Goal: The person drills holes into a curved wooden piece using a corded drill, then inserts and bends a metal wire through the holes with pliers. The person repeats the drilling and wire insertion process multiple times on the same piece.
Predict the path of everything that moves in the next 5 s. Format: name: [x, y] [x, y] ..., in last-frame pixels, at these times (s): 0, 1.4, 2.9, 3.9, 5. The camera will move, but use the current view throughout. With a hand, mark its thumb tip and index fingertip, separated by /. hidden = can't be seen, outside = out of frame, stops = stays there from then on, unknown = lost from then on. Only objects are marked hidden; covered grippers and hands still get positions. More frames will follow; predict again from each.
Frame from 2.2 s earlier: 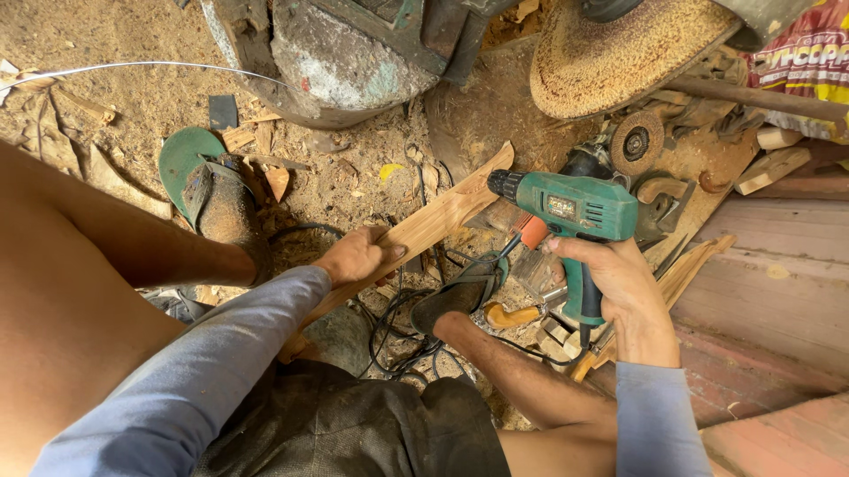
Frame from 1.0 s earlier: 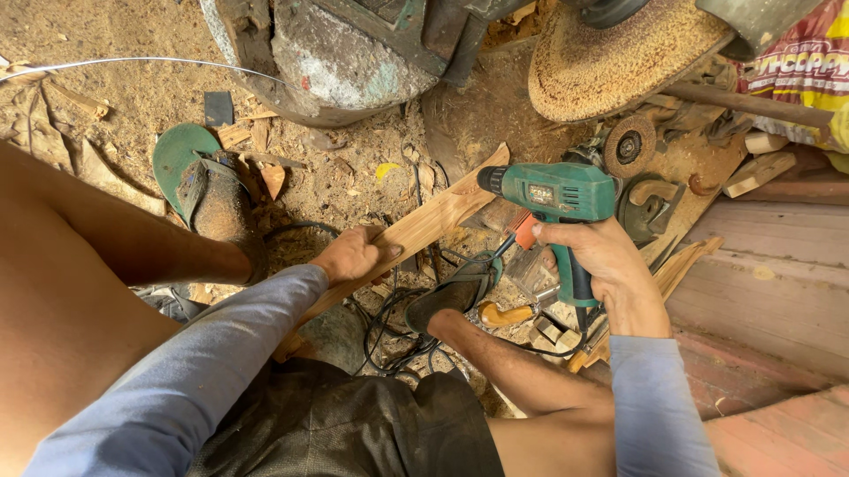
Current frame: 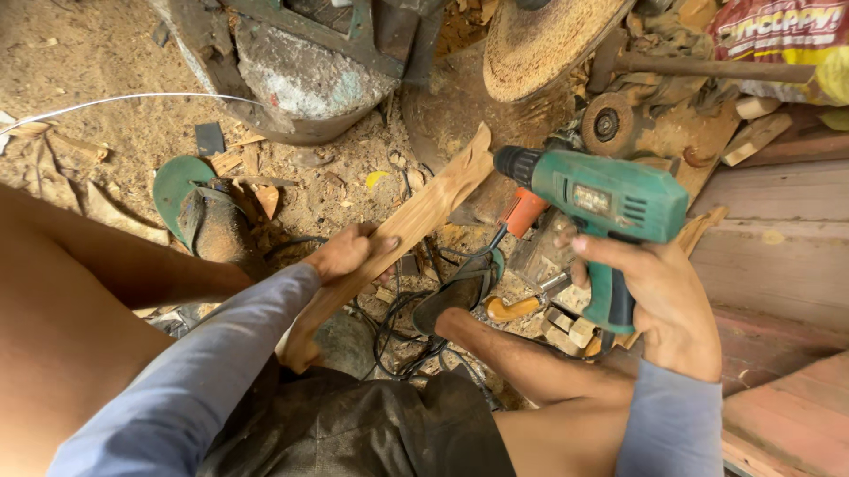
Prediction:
curved wooden sheath piece: [395, 235] [406, 223] [409, 224] [410, 227] [424, 267]
green corded drill: [604, 212] [496, 279] [479, 274] [494, 289] [600, 305]
left hand: [393, 240]/[391, 241] [413, 228]/[403, 224] [417, 228]/[407, 228] [413, 232]/[401, 237] [426, 287]/[401, 273]
right hand: [577, 243]/[580, 211] [494, 309]/[492, 294] [476, 304]/[473, 289] [479, 313]/[475, 283] [542, 317]/[579, 308]

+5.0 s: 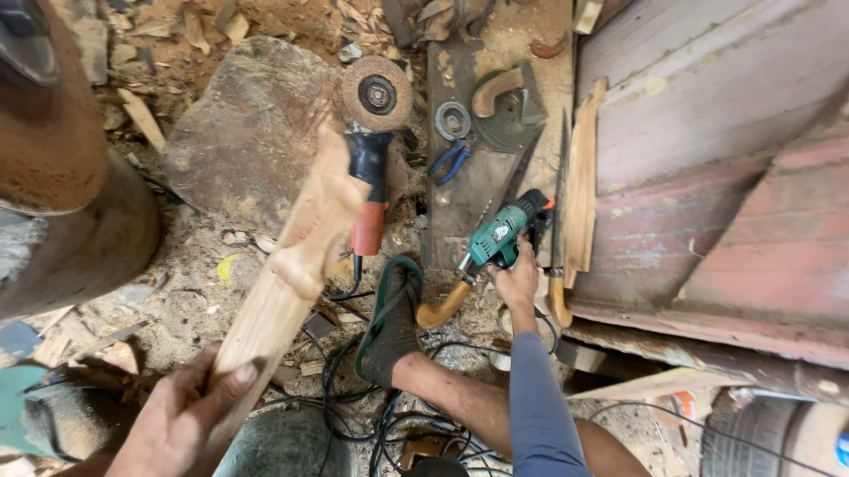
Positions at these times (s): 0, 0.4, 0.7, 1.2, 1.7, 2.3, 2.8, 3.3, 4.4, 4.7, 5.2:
curved wooden sheath piece: [259, 338] [226, 370] outside hidden hidden hidden hidden outside outside outside outside
green corded drill: [504, 235] [472, 225] [463, 239] [389, 373] stops
left hand: [254, 366]/[250, 353] [210, 424]/[221, 395] outside unknown
right hand: [490, 266]/[520, 234] [470, 243]/[496, 211] [489, 232]/[503, 228] outside outside unknown

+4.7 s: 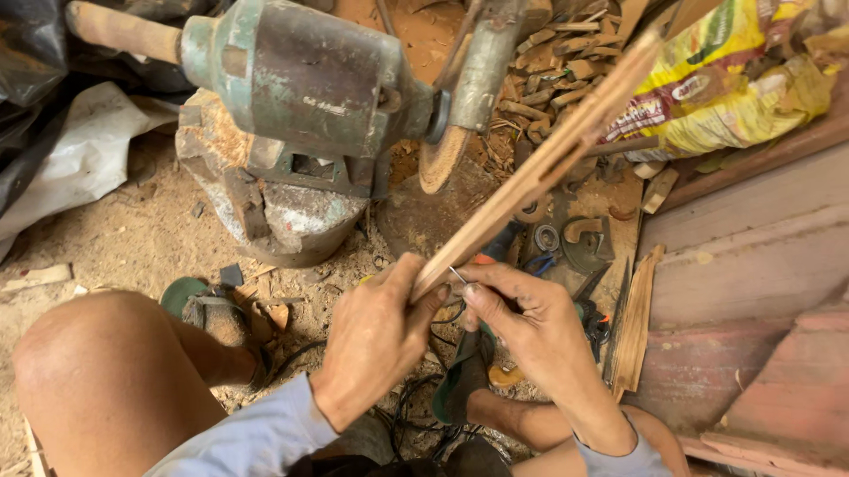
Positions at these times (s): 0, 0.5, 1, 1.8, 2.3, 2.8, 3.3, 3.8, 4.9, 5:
curved wooden sheath piece: [451, 258] [437, 224] [444, 242] [450, 225] [488, 257] [471, 265] [471, 286] [465, 297] stops
long thin metal wire: [459, 276] [453, 289] [497, 264] [488, 324] [501, 367] [522, 322] [498, 310] [722, 276] [624, 220] [624, 221]
left hand: [435, 288]/[424, 290] [422, 268]/[403, 262] [440, 280]/[434, 273] [450, 244]/[466, 235] [476, 298]/[473, 274] [467, 309]/[470, 295] [473, 325]/[476, 316] [467, 328]/[456, 321] [459, 320]/[448, 312] [458, 318]/[446, 310]
right hand: [475, 298]/[460, 278] [501, 325]/[493, 329] [543, 315]/[531, 317] [538, 345]/[503, 362] [488, 322]/[488, 355] [553, 369]/[554, 337] [512, 364]/[520, 333] [469, 382]/[504, 342] [507, 339]/[504, 324] [510, 339]/[505, 324]

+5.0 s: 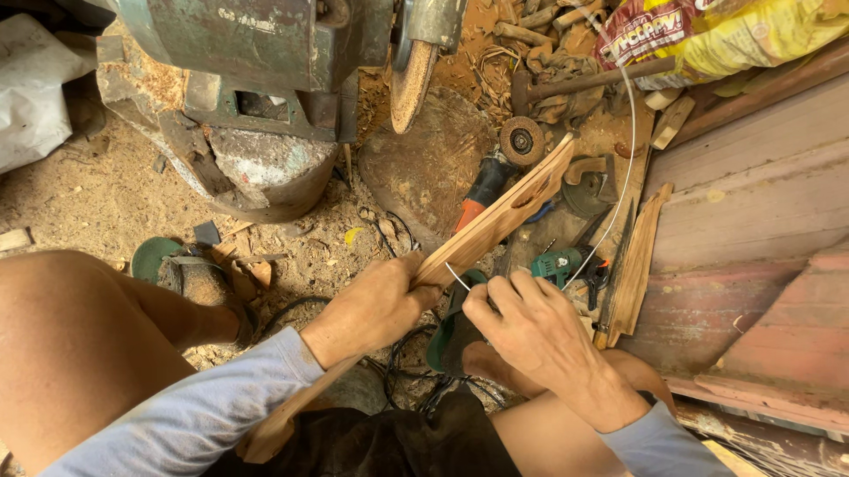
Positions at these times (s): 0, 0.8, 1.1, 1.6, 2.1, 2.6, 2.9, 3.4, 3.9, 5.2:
curved wooden sheath piece: [444, 265] [453, 252] [453, 253] [498, 251] [595, 262] [719, 286] [652, 286] [607, 295] [583, 297] [570, 350]
long thin metal wire: [630, 172] [532, 223] [649, 185] [515, 273] [521, 422] [644, 402] [670, 338] [629, 347] [595, 332] [595, 331]
left hand: [434, 290]/[424, 280] [443, 284]/[425, 275] [438, 288]/[425, 269] [478, 291]/[472, 260] [541, 320]/[540, 294] [631, 350]/[644, 312] [580, 346]/[577, 310] [548, 358]/[538, 325] [523, 355]/[512, 330] [540, 429]/[605, 336]
right hand: [491, 311]/[484, 295] [471, 292]/[477, 289] [467, 332]/[489, 280] [529, 304]/[522, 302] [598, 324]/[590, 357] [690, 349]/[658, 373] [686, 382]/[664, 396] [636, 387]/[622, 391] [606, 380]/[609, 374] [602, 378]/[597, 373]

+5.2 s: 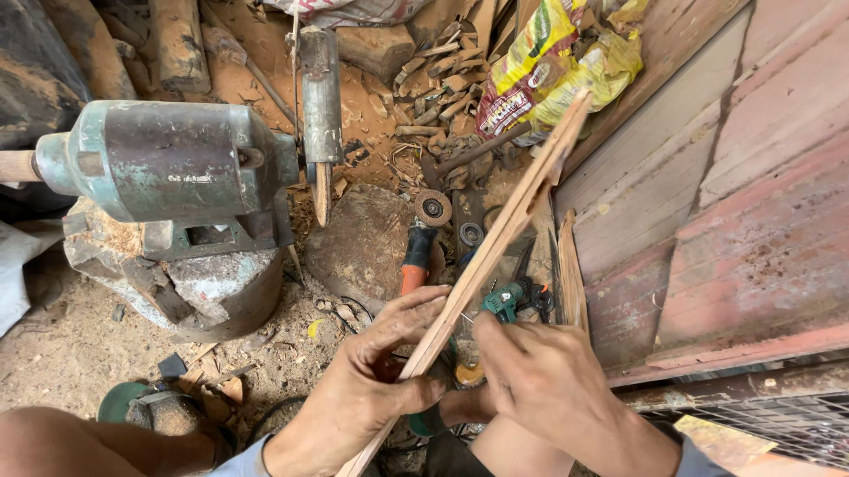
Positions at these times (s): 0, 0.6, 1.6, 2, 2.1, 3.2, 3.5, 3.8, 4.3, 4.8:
curved wooden sheath piece: [440, 331] [438, 331] [464, 336] [418, 332] [415, 331] [365, 280] [397, 296] [395, 297] [410, 390] [388, 401]
long thin metal wire: [468, 318] [458, 329] [193, 430] [227, 335] [249, 377] [441, 307] [441, 383] [443, 381] [390, 294] [347, 283]
left hand: [438, 396]/[459, 314] [425, 407]/[444, 315] [453, 432]/[448, 344] [405, 392]/[405, 333] [412, 370]/[395, 343] [362, 293]/[358, 295] [389, 315]/[388, 305] [386, 312]/[375, 310] [400, 424]/[397, 413] [437, 328]/[439, 328]
right hand: [479, 348]/[482, 349] [470, 347]/[474, 356] [512, 370]/[487, 362] [470, 354]/[454, 361] [456, 348]/[444, 361] [451, 317]/[451, 326] [474, 307]/[466, 309] [488, 307]/[483, 308] [522, 251]/[513, 246] [472, 271]/[466, 258]

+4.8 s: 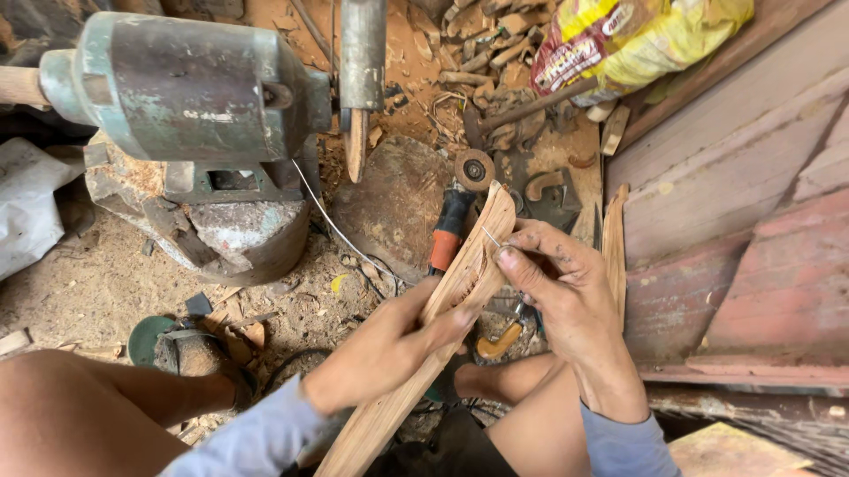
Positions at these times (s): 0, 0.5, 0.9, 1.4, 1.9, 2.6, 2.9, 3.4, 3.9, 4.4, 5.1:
curved wooden sheath piece: [398, 391] [375, 320] [372, 318] [384, 307] [430, 298] [459, 306] [429, 316] [428, 320] [430, 325] [432, 326] [331, 330]
long thin metal wire: [365, 256] [344, 226] [353, 220] [433, 268] [347, 210] [507, 408] [285, 354] [671, 209] [612, 228] [601, 274] [431, 231]
left hand: [461, 319]/[462, 316] [440, 274]/[431, 255] [432, 282]/[422, 263] [421, 298]/[397, 274] [460, 309]/[424, 289] [487, 323]/[450, 292] [455, 323]/[436, 249] [447, 337]/[444, 275] [448, 348]/[419, 261] [449, 350]/[436, 282] [382, 257]/[377, 207]
right hand: [508, 258]/[502, 242] [479, 286]/[480, 277] [469, 286]/[473, 270] [466, 304]/[458, 273] [499, 304]/[496, 275] [524, 305]/[514, 311] [525, 319]/[499, 329] [533, 367]/[514, 314] [506, 357]/[504, 324] [487, 347]/[493, 329] [540, 275]/[520, 230]

